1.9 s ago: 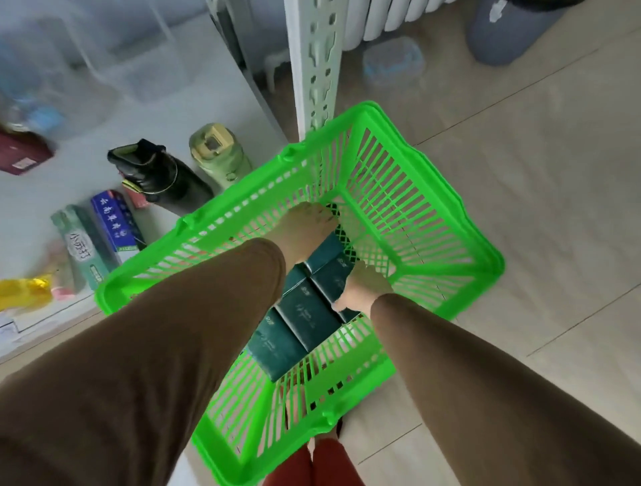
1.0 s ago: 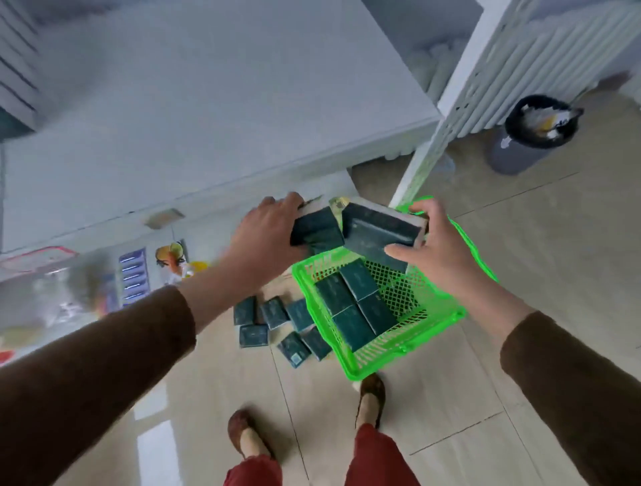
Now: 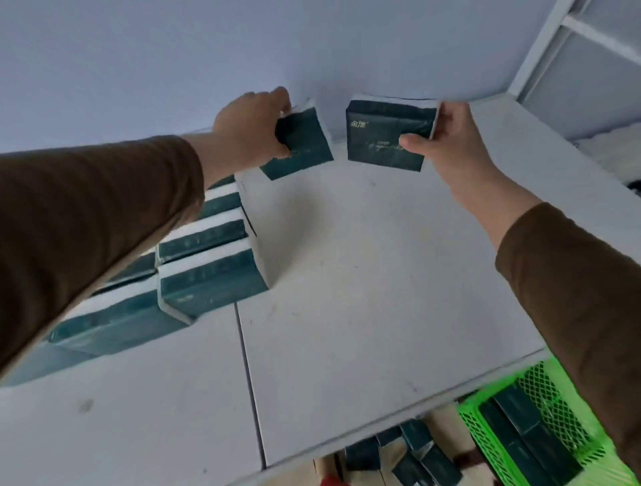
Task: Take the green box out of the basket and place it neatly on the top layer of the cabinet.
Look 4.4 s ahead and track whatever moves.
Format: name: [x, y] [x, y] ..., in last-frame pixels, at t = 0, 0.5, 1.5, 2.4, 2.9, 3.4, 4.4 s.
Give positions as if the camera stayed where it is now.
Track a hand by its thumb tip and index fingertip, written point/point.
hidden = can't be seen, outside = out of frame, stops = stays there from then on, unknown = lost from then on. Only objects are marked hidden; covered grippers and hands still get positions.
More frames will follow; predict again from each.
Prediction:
dark green tissue pack: [295, 141] [272, 136] [265, 134] stops
dark green tissue pack: [391, 133] [324, 125] [323, 118] stops
dark green tissue pack: [518, 408] [518, 408] [518, 408] [518, 408] [522, 406] [526, 405] [363, 231]
dark green tissue pack: [551, 453] [551, 453] [551, 453] [551, 453] [543, 447] [581, 439] [516, 242]
left hand: [287, 152]/[285, 113] [263, 146]/[256, 113] [421, 297]/[413, 256] [567, 447]/[577, 422] unknown
right hand: [399, 140]/[425, 116] [338, 128]/[348, 107] [489, 290]/[485, 271] [630, 472]/[625, 439] [551, 471]/[555, 438] [594, 460]/[597, 436] [523, 262]/[557, 214]

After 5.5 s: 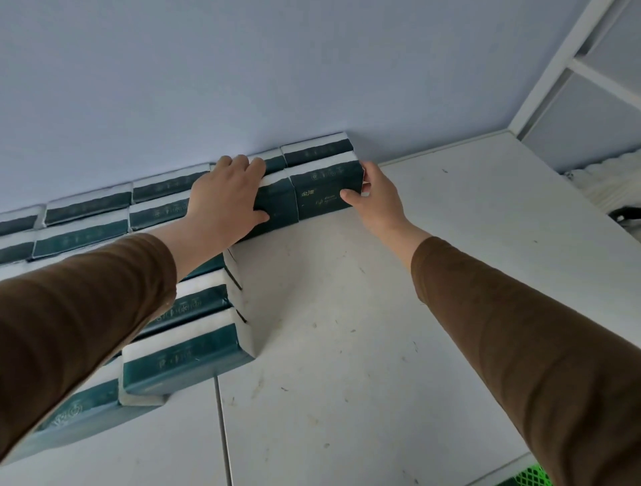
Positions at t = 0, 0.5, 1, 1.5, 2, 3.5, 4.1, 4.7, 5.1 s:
dark green tissue pack: [327, 186] [325, 173] stops
dark green tissue pack: [497, 475] [497, 475] [497, 475] [497, 475] [482, 464] [360, 288] [279, 225] [270, 216] [270, 216]
dark green tissue pack: outside outside outside outside outside [496, 315] [337, 210] [335, 200] [335, 200]
left hand: [267, 215]/[256, 174] [364, 303]/[358, 246] outside outside/[555, 474] [496, 474]/[503, 462] [365, 323]/[364, 269] [272, 241]/[267, 201] [285, 249]/[274, 197] outside/[415, 446]
right hand: [342, 192]/[353, 170] [437, 296]/[437, 266] outside outside outside [540, 349]/[562, 308] [358, 218]/[370, 191] [371, 232]/[398, 192] outside/[578, 446]

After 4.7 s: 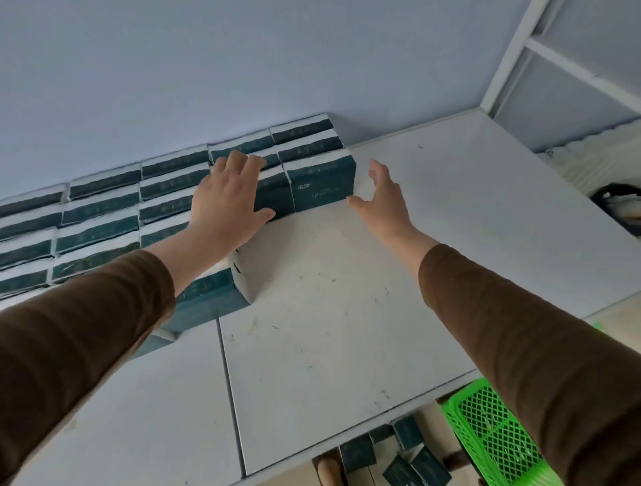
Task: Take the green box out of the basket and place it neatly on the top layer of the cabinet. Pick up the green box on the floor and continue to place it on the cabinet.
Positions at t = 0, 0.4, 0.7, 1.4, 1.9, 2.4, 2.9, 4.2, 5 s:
dark green tissue pack: [402, 473] [402, 473] [402, 473] [402, 473] [411, 478] [391, 476] outside [272, 219] [268, 214]
dark green tissue pack: [431, 467] [431, 467] [431, 467] [431, 467] [429, 469] [427, 483] outside [338, 204] [329, 196]
left hand: [272, 211]/[261, 166] [374, 390]/[364, 334] outside outside/[399, 483] outside/[407, 465] outside/[406, 475] outside [246, 235]/[260, 197] [286, 249]/[284, 209]
right hand: [348, 198]/[371, 162] [489, 378]/[497, 340] outside outside [429, 484]/[442, 469] outside/[439, 484] outside [352, 216]/[351, 182] [362, 233]/[370, 201]

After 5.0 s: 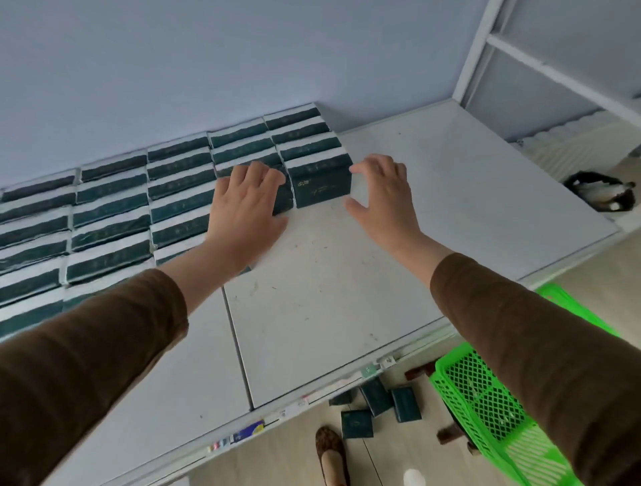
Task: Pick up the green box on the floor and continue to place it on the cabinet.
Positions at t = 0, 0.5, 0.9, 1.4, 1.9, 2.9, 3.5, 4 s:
dark green tissue pack: [357, 424] [357, 424] [357, 424] [357, 424] [357, 432] [367, 426] [280, 211] [275, 206]
dark green tissue pack: [406, 404] [406, 404] [406, 404] [406, 404] [404, 410] [512, 386] [348, 200] [326, 190]
left hand: [283, 213]/[279, 178] [391, 439]/[396, 397] [383, 483]/[386, 453] [352, 434]/[353, 414] [354, 435]/[349, 415] [357, 450]/[331, 401] [270, 223]/[260, 194] [266, 221]/[261, 188]
right hand: [348, 199]/[354, 172] [461, 408]/[463, 388] [436, 462]/[437, 446] [418, 425]/[429, 424] [395, 422]/[406, 417] [514, 418]/[547, 374] [363, 210]/[362, 182] [328, 196]/[348, 163]

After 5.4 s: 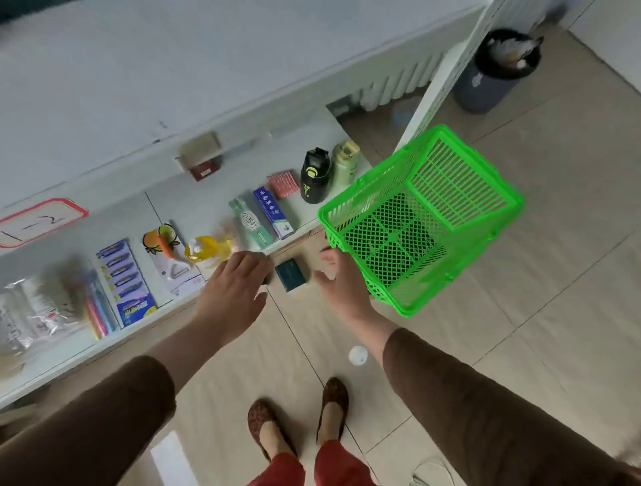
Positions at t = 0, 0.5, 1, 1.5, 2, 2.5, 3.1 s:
dark green tissue pack: [254, 276] [254, 276] [253, 272] [268, 318] [190, 284] outside outside
dark green tissue pack: [290, 275] [290, 275] [288, 276] [306, 315] [244, 224] outside outside
left hand: [265, 292]/[270, 266] [263, 305]/[256, 292] [258, 279]/[239, 280] [264, 324]/[255, 321] [173, 294]/[183, 273] outside outside
right hand: [317, 273]/[321, 260] [304, 300]/[315, 297] [284, 283]/[302, 277] [304, 330]/[317, 321] [267, 264]/[289, 202] outside outside

